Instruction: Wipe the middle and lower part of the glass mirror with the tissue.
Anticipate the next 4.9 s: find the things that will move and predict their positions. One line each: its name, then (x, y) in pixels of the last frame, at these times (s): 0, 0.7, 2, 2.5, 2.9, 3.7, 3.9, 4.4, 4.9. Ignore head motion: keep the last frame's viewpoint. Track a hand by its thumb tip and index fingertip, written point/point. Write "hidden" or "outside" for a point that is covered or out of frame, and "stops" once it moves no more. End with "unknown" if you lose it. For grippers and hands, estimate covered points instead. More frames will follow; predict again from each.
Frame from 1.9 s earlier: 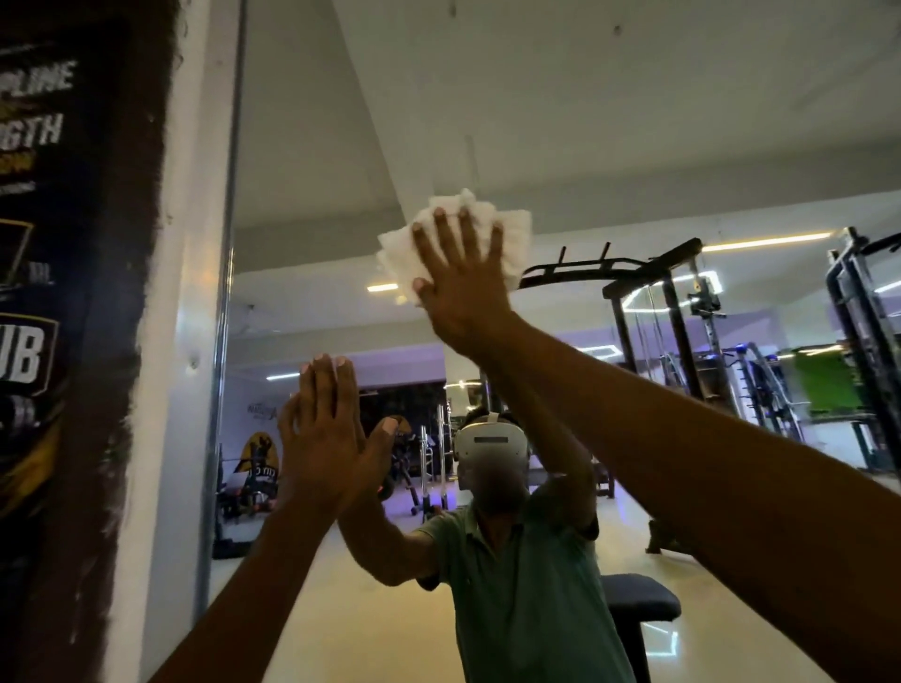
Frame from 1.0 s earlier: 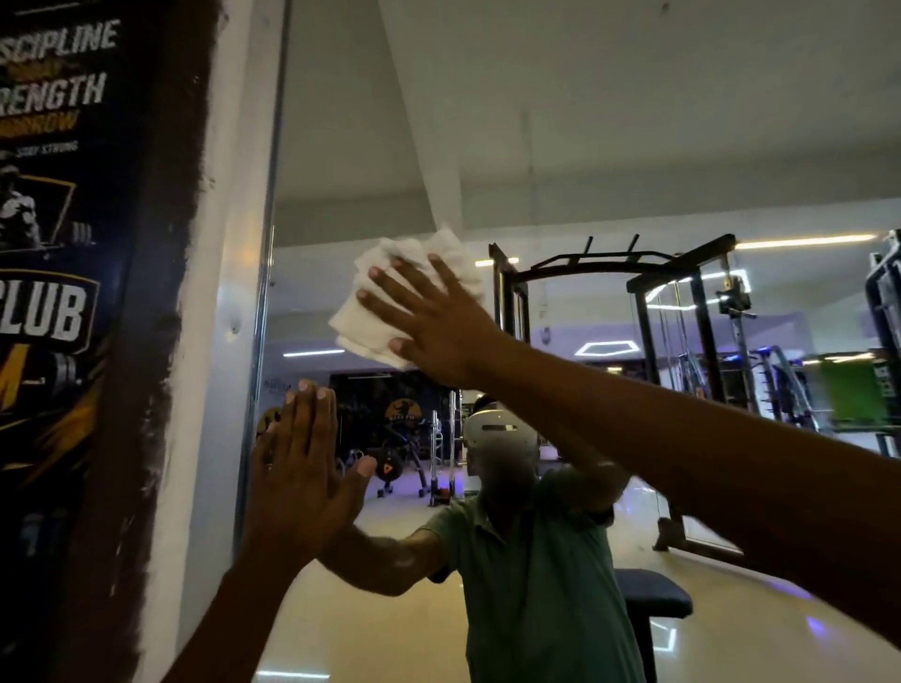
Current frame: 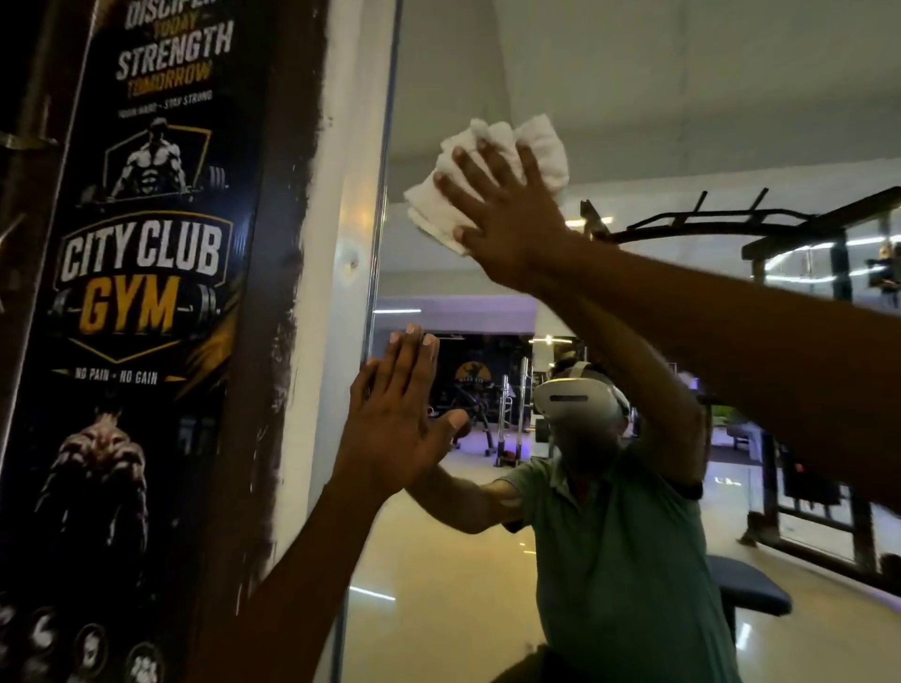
white tissue: (486, 180) (468, 253) (641, 338) (898, 429) (694, 451) outside (804, 629) (801, 621) (739, 533)
left hand: (456, 409)/(426, 341) (404, 483)/(374, 414) (550, 509)/(495, 410) (564, 509)/(508, 421) (618, 574)/(569, 481) (656, 630)/(610, 525) (625, 616)/(611, 527) (620, 619)/(612, 532) (613, 629)/(608, 532)
right hand: (457, 226)/(445, 175) (440, 301)/(425, 248) (601, 388)/(585, 321) (825, 477)/(815, 393) (660, 498)/(655, 426) outside (710, 645)/(760, 575) (709, 638)/(755, 567) (680, 581)/(692, 503)

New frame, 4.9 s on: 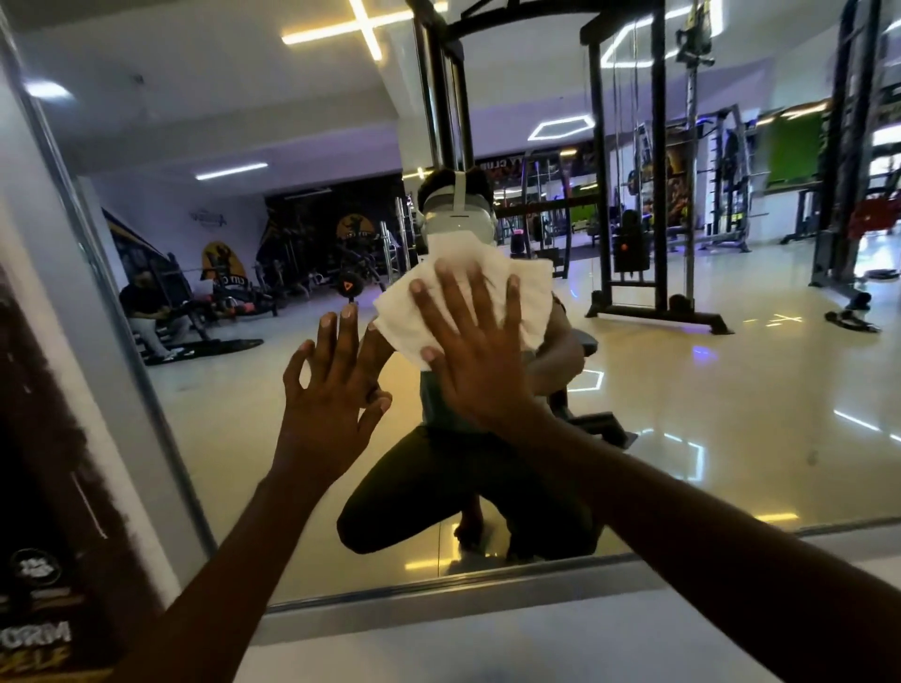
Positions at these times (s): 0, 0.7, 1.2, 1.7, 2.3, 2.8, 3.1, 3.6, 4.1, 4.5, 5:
white tissue: (462, 296) (512, 315) (543, 311) (582, 372) (658, 469) (603, 475) (497, 475) (367, 419) (352, 301) (250, 305) (146, 243)
left hand: (385, 391)/(369, 324) (415, 416)/(366, 332) (420, 429)/(370, 348) (411, 438)/(370, 366) (416, 481)/(381, 432) (381, 505)/(346, 452) (363, 508)/(315, 453) (286, 539)/(205, 482) (236, 426)/(160, 378) (227, 438)/(163, 379) (227, 430)/(134, 360)
right hand: (426, 343)/(427, 282) (485, 352)/(481, 295) (512, 343)/(521, 286) (548, 400)/(573, 350) (618, 489)/(645, 441) (566, 498)/(600, 453) (444, 501)/(481, 453) (339, 471)/(319, 419) (345, 359)/(305, 311) (257, 364)/(197, 319) (141, 309)/(82, 249)

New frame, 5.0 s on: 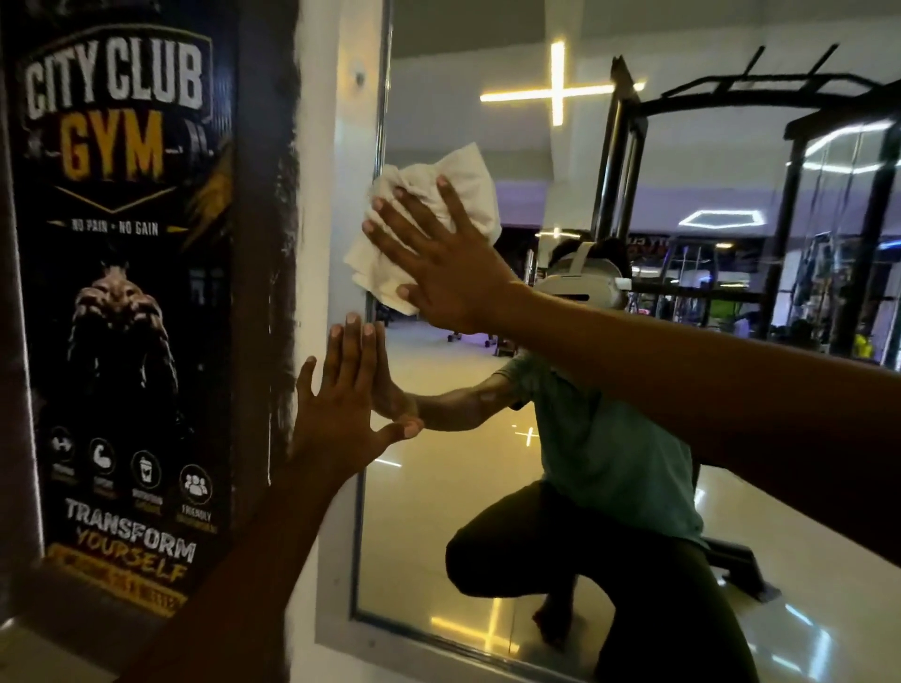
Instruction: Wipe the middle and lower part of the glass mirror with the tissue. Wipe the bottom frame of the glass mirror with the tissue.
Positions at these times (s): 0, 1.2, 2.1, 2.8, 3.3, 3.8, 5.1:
white tissue: (424, 228) (473, 373) (422, 528) (485, 526) (564, 185) outside hidden
left hand: (423, 423)/(366, 330) (361, 507)/(352, 430) (329, 517)/(349, 451) (369, 527)/(360, 460) (434, 215)/(434, 209) outside unknown
right hand: (396, 286)/(373, 221) (455, 429)/(427, 371) (401, 593)/(375, 539) (464, 567)/(442, 522) (548, 237)/(536, 170) outside unknown

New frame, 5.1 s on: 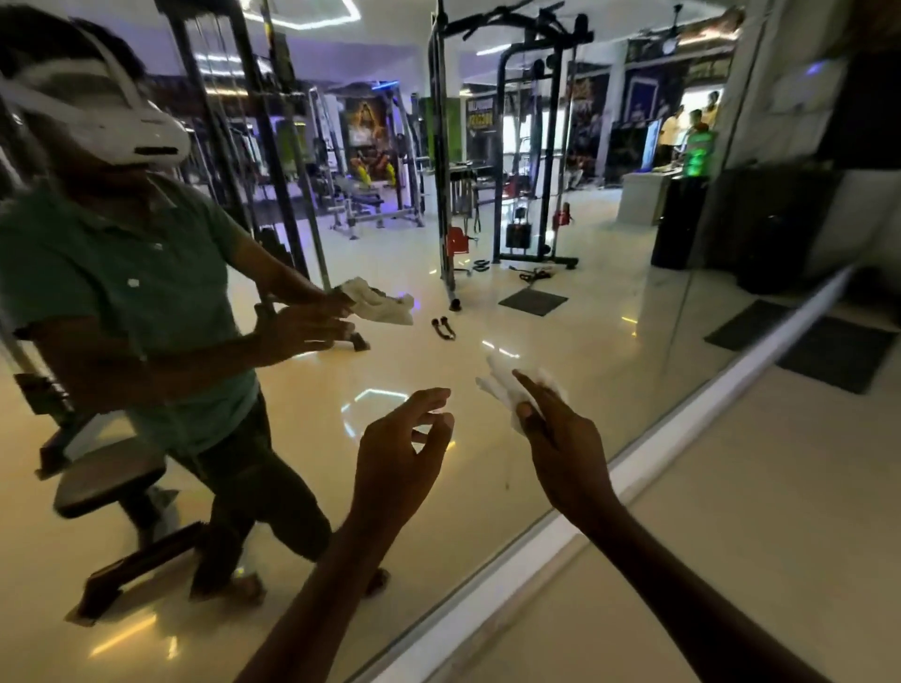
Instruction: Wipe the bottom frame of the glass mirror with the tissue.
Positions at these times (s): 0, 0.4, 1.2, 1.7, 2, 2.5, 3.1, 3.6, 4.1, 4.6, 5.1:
white tissue: (518, 390) (605, 386) (645, 433) (628, 446) (598, 476) (578, 493) (558, 510) (549, 519) (512, 550) (469, 579) (418, 623)
left hand: (447, 413)/(448, 391) (575, 382)/(570, 373) (625, 476)/(613, 460) (594, 496)/(589, 474) (573, 505)/(569, 485) (540, 543)/(533, 523) (518, 571)/(507, 547) (508, 588)/(505, 551) (467, 629)/(459, 595) (402, 672)/(374, 665) outside
right hand: (523, 406)/(519, 373) (605, 393)/(598, 376) (648, 435)/(645, 427) (622, 453)/(632, 442) (588, 488)/(597, 468) (564, 508)/(573, 484) (550, 529)/(548, 508) (544, 537)/(541, 519) (507, 581)/(501, 557) (455, 616)/(451, 593) (399, 663)/(394, 641)

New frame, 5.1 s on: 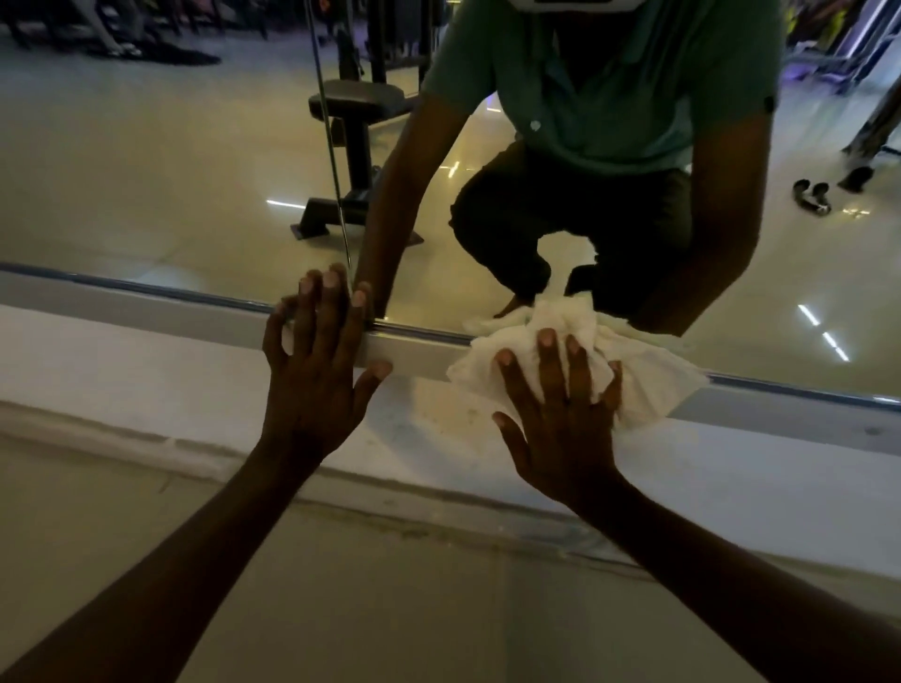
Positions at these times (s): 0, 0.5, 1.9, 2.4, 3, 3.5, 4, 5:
white tissue: (574, 366) (537, 361) (152, 295) (81, 288) (23, 276) outside outside outside
left hand: (388, 357)/(352, 288) (319, 372)/(294, 298) outside outside outside outside outside outside
right hand: (496, 406)/(513, 347) (471, 411)/(468, 349) (141, 350)/(93, 293) (76, 318)/(16, 265) (12, 308)/outside outside outside outside

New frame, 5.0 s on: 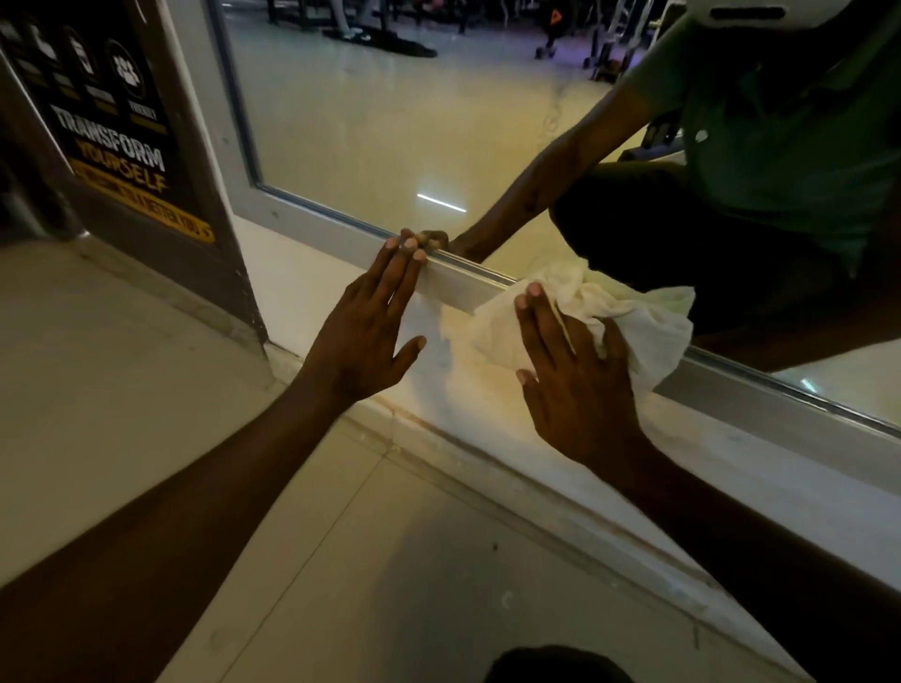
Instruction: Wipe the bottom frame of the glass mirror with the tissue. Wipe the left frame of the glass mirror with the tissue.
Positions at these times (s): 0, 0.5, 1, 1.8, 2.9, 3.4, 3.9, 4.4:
white tissue: (583, 327) (495, 295) (404, 242) outside hidden hidden hidden hidden
left hand: (429, 327)/(407, 251) (325, 269)/(314, 196) (284, 230)/(264, 173) outside unknown
right hand: (520, 364)/(532, 296) (451, 339)/(449, 266) (378, 286)/(352, 224) outside unknown

